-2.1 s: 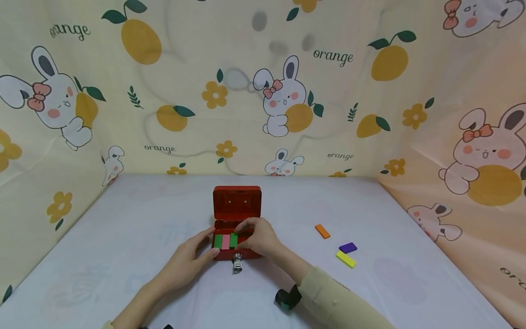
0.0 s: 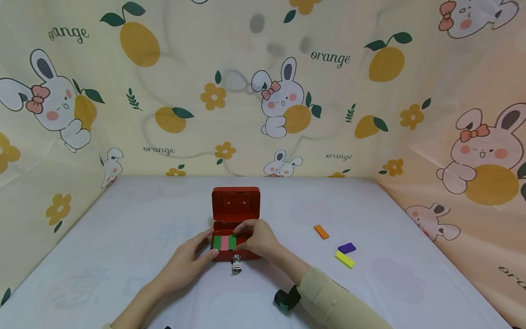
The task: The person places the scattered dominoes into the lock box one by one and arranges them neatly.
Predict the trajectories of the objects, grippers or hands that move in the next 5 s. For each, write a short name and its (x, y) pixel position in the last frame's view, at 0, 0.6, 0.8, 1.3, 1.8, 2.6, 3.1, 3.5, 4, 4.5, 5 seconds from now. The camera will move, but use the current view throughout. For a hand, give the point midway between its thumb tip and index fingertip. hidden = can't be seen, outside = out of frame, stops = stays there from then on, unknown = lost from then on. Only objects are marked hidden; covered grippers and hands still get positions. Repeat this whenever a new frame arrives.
right hand: (239, 240) (239, 239) (239, 238) (251, 231) (288, 226) (327, 223) (326, 225) (325, 227) (324, 230) stops

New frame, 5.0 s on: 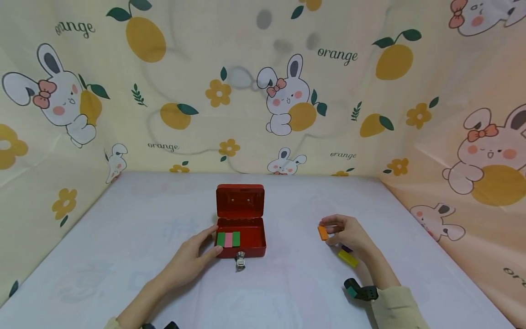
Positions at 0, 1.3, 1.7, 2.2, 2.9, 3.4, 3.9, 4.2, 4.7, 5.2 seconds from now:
orange domino: (323, 233) (322, 232) (322, 232) (322, 231) (319, 229) (315, 228) (310, 227) (302, 224) (288, 226) (276, 226)
right hand: (328, 231) (327, 230) (327, 231) (327, 228) (324, 227) (319, 227) (314, 226) (307, 224) (293, 226) (280, 225)

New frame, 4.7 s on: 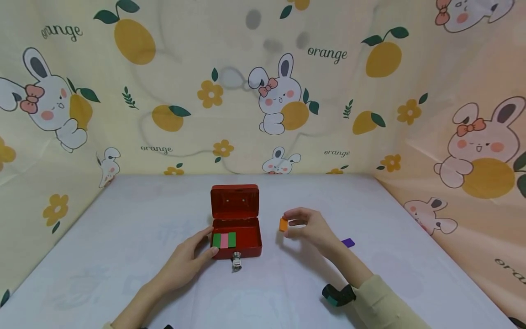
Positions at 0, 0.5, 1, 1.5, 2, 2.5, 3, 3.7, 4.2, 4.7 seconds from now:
orange domino: (284, 225) (271, 225) (260, 226) (254, 227) (249, 230) (243, 234) (240, 237) stops
right hand: (288, 224) (276, 224) (265, 225) (259, 226) (254, 228) (247, 228) (245, 233) stops

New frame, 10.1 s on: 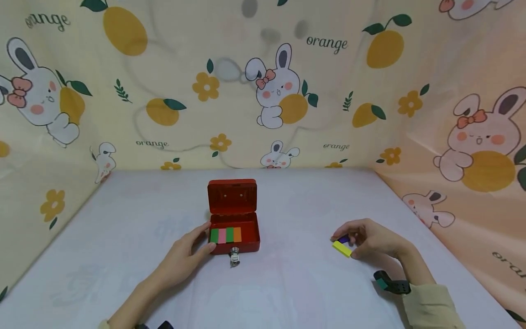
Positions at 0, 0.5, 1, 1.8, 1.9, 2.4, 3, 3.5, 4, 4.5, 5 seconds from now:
yellow domino: (342, 249) (341, 247) (341, 248) (338, 245) (338, 245) (336, 237) (336, 233) (333, 229) (319, 228) (310, 224) (299, 222)
right hand: (347, 246) (345, 245) (345, 244) (343, 242) (343, 241) (342, 236) (341, 232) (338, 230) (324, 227) (314, 224) (302, 222)

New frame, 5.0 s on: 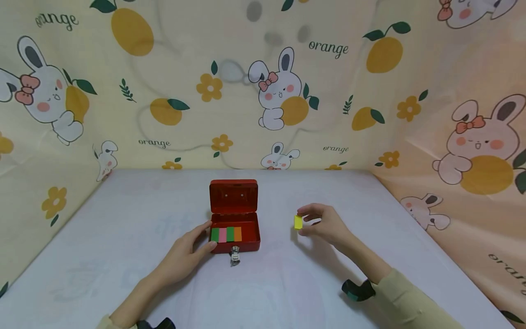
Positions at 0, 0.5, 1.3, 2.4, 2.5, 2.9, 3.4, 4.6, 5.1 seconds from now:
yellow domino: (298, 222) (285, 222) (265, 223) (251, 225) (250, 226) (249, 228) (246, 227) (245, 232) (245, 232)
right hand: (302, 222) (289, 222) (270, 222) (256, 225) (254, 226) (253, 227) (251, 227) (250, 232) (250, 232)

